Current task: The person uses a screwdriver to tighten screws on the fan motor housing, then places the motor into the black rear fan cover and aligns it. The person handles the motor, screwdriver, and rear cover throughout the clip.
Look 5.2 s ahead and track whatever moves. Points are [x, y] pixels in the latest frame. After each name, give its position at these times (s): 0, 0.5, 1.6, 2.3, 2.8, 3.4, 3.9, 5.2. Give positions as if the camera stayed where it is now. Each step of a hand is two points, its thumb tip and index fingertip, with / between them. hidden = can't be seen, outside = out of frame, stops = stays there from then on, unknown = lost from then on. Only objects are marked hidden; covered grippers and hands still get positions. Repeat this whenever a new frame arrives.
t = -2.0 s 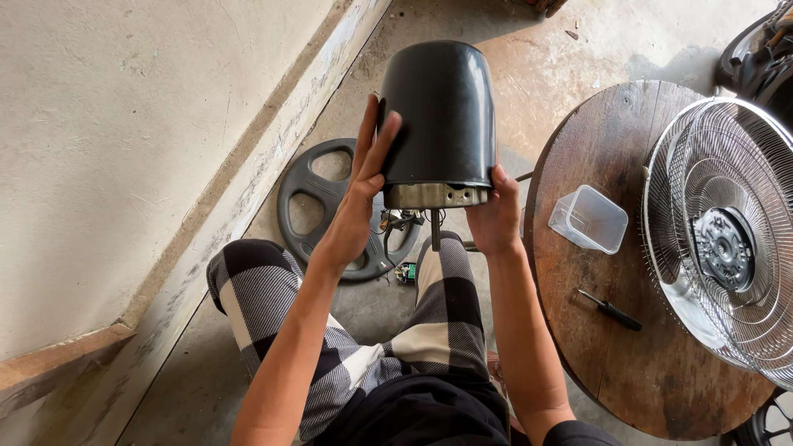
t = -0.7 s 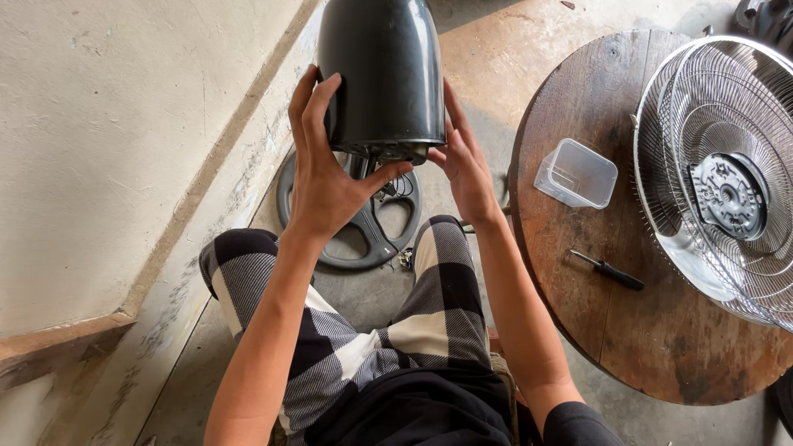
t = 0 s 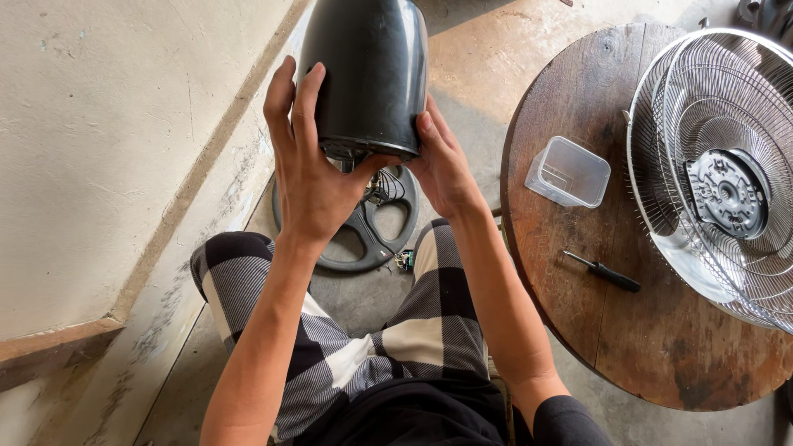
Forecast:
black rear motor cover: [364, 74] [361, 75] [362, 69] [367, 58] [374, 61] [382, 71] [376, 57] [371, 50]
metal fan motor with shaft: [364, 152] [352, 152] [375, 146] [369, 149] [379, 150] [401, 158] [399, 138] [388, 135]
left hand: [402, 160]/[318, 80] [398, 151]/[296, 71] [373, 155]/[295, 82] [271, 27]/[339, 35] [296, 21]/[358, 29] [295, 50]/[356, 50] [287, 39]/[338, 37] [368, 143]/[295, 65]
right hand: [427, 112]/[410, 79] [427, 110]/[411, 80] [439, 100]/[400, 97] [440, 93]/[427, 47] [396, 151]/[446, 85] [423, 132]/[460, 79] [393, 155]/[460, 94] [375, 141]/[451, 81]

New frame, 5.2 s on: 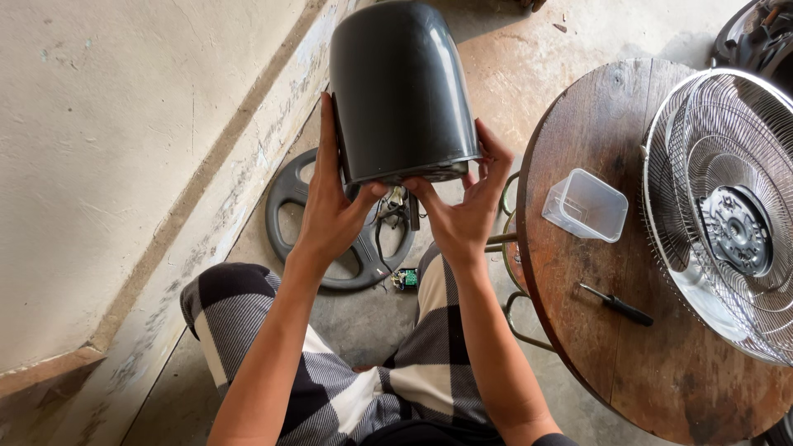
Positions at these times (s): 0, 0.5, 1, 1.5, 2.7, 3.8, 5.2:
black rear motor cover: [403, 89] [404, 78] [406, 86] [405, 87] [400, 72] [392, 66] [405, 73]
metal fan motor with shaft: [415, 175] [404, 166] [405, 172] [408, 173] [406, 146] [408, 158] [413, 157]
left hand: [397, 185]/[320, 99] [405, 194]/[330, 81] [402, 189]/[333, 80] [401, 194]/[326, 86] [398, 179]/[323, 84] [396, 193]/[319, 87] [401, 181]/[343, 130]
right hand: [401, 180]/[481, 123] [403, 183]/[476, 126] [411, 174]/[478, 137] [416, 183]/[474, 120] [419, 165]/[446, 120] [417, 190]/[472, 122] [422, 179]/[447, 136]

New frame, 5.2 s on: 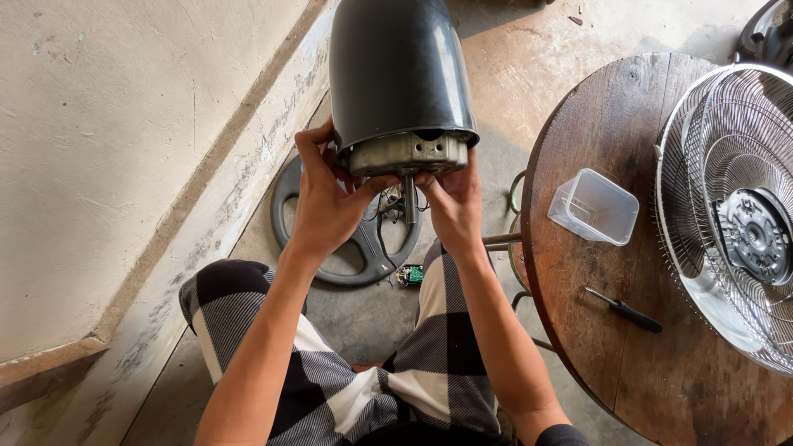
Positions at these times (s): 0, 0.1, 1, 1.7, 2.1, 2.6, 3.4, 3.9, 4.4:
black rear motor cover: [400, 67] [402, 67] [402, 75] [402, 73] [399, 30] [399, 43] [411, 43] [408, 46] [402, 82]
metal fan motor with shaft: [408, 154] [409, 153] [411, 161] [406, 163] [410, 152] [407, 151] [397, 143] [401, 146] [399, 171]
left hand: [396, 178]/[336, 126] [397, 177]/[337, 125] [413, 187]/[348, 90] [389, 194]/[342, 88] [371, 96]/[336, 44] [372, 78]/[327, 18] [389, 48]/outside [396, 116]/[348, 7] [431, 211]/[389, 83]
right hand: [419, 176]/[445, 132] [420, 171]/[442, 134] [420, 177]/[451, 125] [497, 152]/[476, 104] [467, 66]/[459, 5] [449, 85]/outside [475, 67]/[494, 13] [457, 92]/[487, 28] [458, 126]/[439, 78]

